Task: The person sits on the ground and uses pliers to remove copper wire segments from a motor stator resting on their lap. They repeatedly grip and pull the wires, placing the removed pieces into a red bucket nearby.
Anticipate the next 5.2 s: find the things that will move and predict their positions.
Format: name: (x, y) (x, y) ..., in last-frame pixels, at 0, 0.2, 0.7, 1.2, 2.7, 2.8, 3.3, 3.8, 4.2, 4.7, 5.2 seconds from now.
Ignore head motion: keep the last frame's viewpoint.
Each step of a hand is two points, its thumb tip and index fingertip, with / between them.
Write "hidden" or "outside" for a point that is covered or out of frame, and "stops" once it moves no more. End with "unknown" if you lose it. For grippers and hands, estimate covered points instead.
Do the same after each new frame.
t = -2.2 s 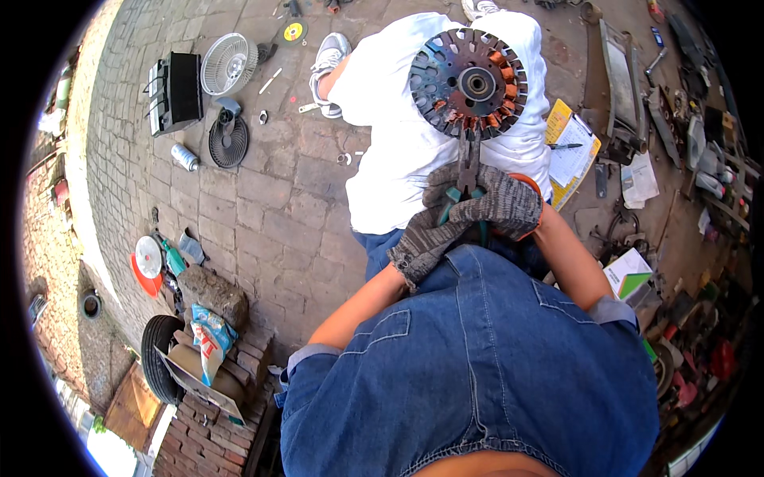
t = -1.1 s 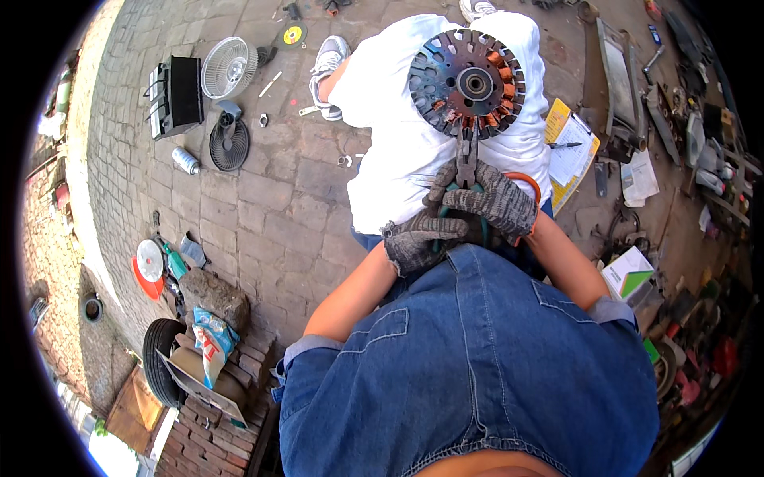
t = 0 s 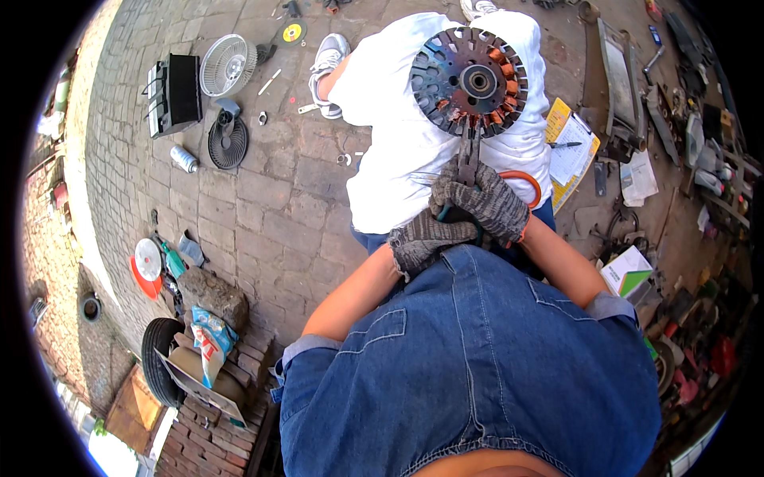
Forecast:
green-handled long-nose pliers: (467, 176) (467, 177) (465, 181) (485, 190) (494, 173) (494, 173) (490, 170) (488, 172) (498, 173) stops
left hand: (474, 230)/(484, 204) (474, 230)/(483, 205) (474, 227)/(478, 196) (490, 242)/(496, 222) (513, 226)/(526, 202) (516, 223)/(530, 199) (507, 218)/(520, 205) (497, 231)/(507, 211) (517, 215)/(525, 197) (514, 222)/(519, 192) (510, 217)/(517, 191)
right hand: (443, 193)/(441, 189) (443, 190)/(442, 190) (444, 206)/(439, 197) (467, 219)/(455, 199) (497, 195)/(484, 168) (499, 198)/(482, 170) (475, 185)/(464, 181) (469, 176)/(468, 179) (487, 192)/(471, 167) (504, 202)/(495, 156) (511, 197)/(499, 157)

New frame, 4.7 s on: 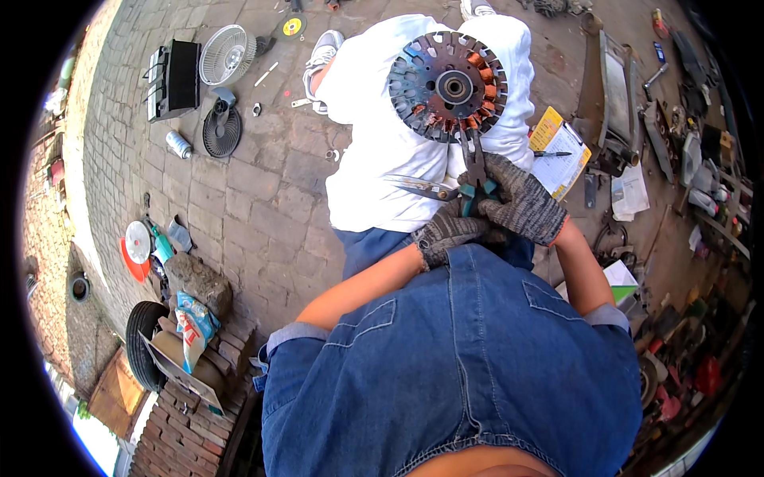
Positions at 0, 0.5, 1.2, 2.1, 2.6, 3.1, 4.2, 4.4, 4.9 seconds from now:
left hand: (491, 227)/(499, 198) (488, 223)/(497, 196) (489, 220)/(493, 199) (499, 224)/(500, 194) (492, 220)/(499, 196) (495, 223)/(500, 205) (438, 100)/(436, 79) (464, 99)/(461, 74) (464, 92)/(456, 75)
right hand: (481, 207)/(476, 160) (489, 202)/(480, 162) (474, 208)/(474, 159) (455, 186)/(469, 163) (452, 187)/(473, 159) (475, 196)/(480, 170) (491, 221)/(456, 222) (490, 224)/(455, 218) (496, 231)/(458, 224)

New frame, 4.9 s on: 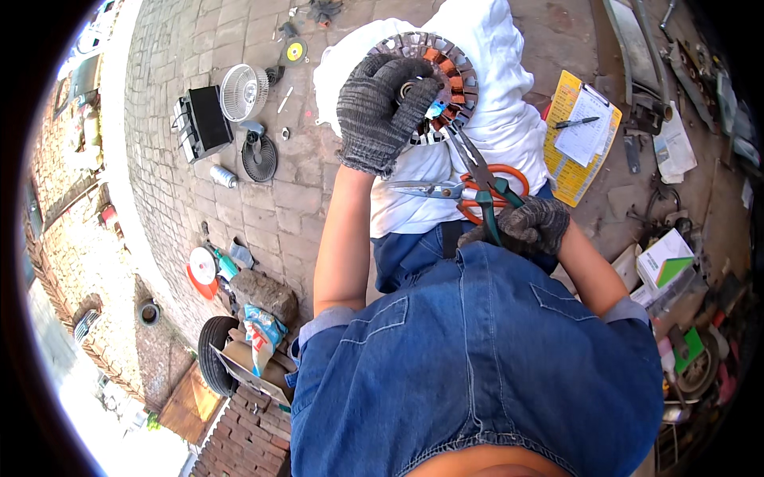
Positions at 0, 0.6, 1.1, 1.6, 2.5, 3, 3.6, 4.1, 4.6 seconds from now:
green-handled long-nose pliers: (485, 181) (480, 179) (479, 184) (475, 180) (475, 175) (470, 163) (480, 154) (470, 166) (471, 164)
round motor stator with copper windings: (419, 89) (417, 89) (418, 89) (422, 88) (421, 89) (425, 87) (425, 129) (425, 129) (416, 83)
left hand: (435, 88)/(425, 72) (436, 88)/(424, 72) (433, 87)/(423, 71) (437, 80)/(428, 68) (438, 86)/(423, 70) (443, 69)/(420, 64) (459, 324)/(443, 321) (399, 122)/(384, 87) (439, 62)/(430, 52)
right hand: (509, 220)/(474, 218) (507, 230)/(468, 217) (521, 238)/(481, 235) (520, 233)/(481, 234) (519, 225)/(481, 226) (498, 186)/(463, 184) (521, 171)/(470, 174) (505, 187)/(454, 195) (486, 189)/(463, 199)

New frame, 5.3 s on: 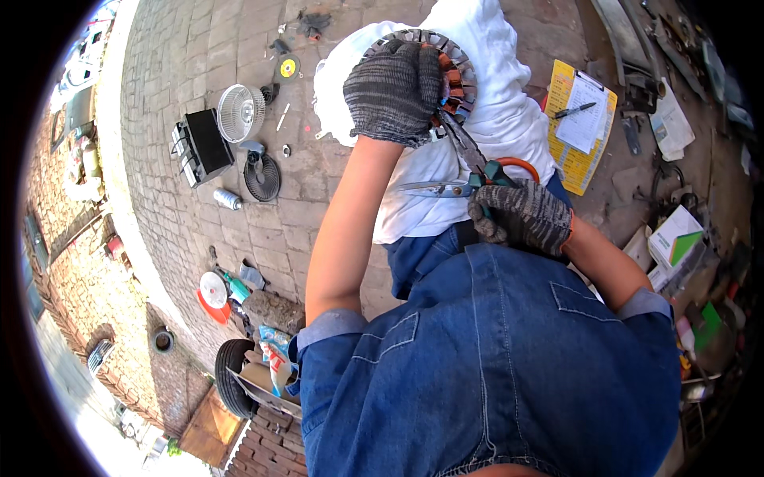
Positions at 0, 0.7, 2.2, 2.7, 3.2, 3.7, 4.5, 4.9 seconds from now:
green-handled long-nose pliers: (477, 166) (490, 161) (494, 163) (488, 165) (487, 166) (481, 171) (489, 169) (492, 161)
left hand: (436, 62)/(426, 56) (437, 73)/(429, 56) (448, 79)/(434, 57) (450, 78)/(434, 58) (448, 76)/(429, 57) (446, 74)/(429, 58) (447, 77)/(431, 59) (451, 78)/(436, 58)
right hand: (482, 192)/(477, 211) (512, 215)/(480, 194) (496, 196)/(490, 201) (493, 202)/(478, 195) (503, 194)/(478, 194) (500, 222)/(468, 214) (507, 232)/(479, 207) (510, 219)/(488, 201)

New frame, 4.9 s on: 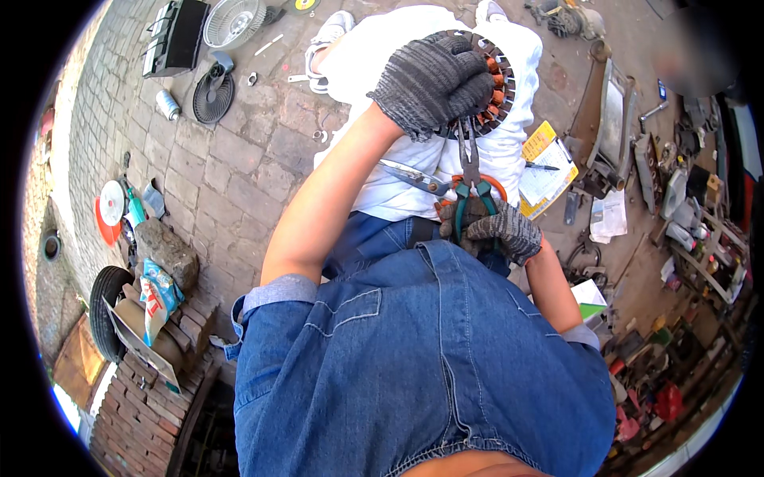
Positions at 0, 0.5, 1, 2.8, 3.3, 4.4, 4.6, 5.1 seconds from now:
green-handled long-nose pliers: (472, 174) (484, 202) (496, 186) (505, 168) (497, 170) (496, 193) (502, 184) (511, 177)
right hand: (468, 231)/(449, 208) (482, 251)/(468, 230) (492, 237)/(479, 225) (506, 200)/(499, 194) (499, 198)/(484, 201) (506, 250)/(467, 225) (514, 242)/(471, 221) (528, 221)/(485, 223)

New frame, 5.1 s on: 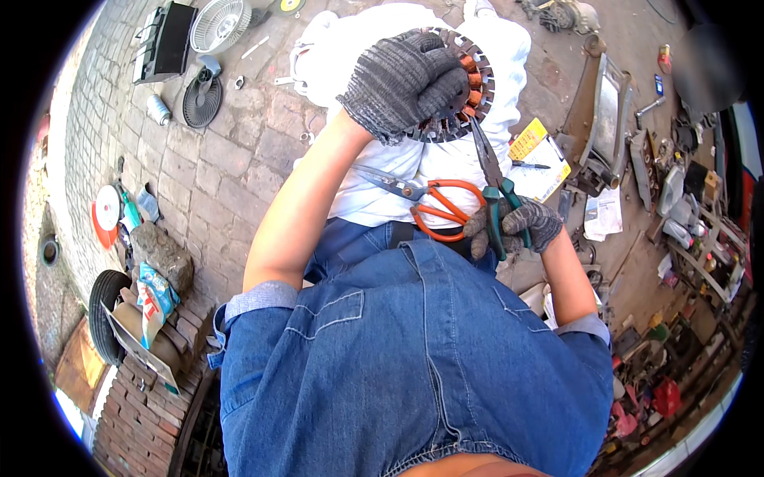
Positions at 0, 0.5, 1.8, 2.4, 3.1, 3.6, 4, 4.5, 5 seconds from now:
green-handled long-nose pliers: (494, 179) (493, 181) (490, 175) (485, 173) (480, 175) (487, 177) (516, 204) (512, 178) (509, 163)
right hand: (512, 225)/(469, 226) (512, 226)/(477, 234) (517, 215)/(477, 226) (495, 200)/(476, 217) (478, 209)/(464, 208) (504, 235)/(470, 206) (514, 260)/(496, 220) (519, 228)/(507, 195) (518, 203)/(505, 179)

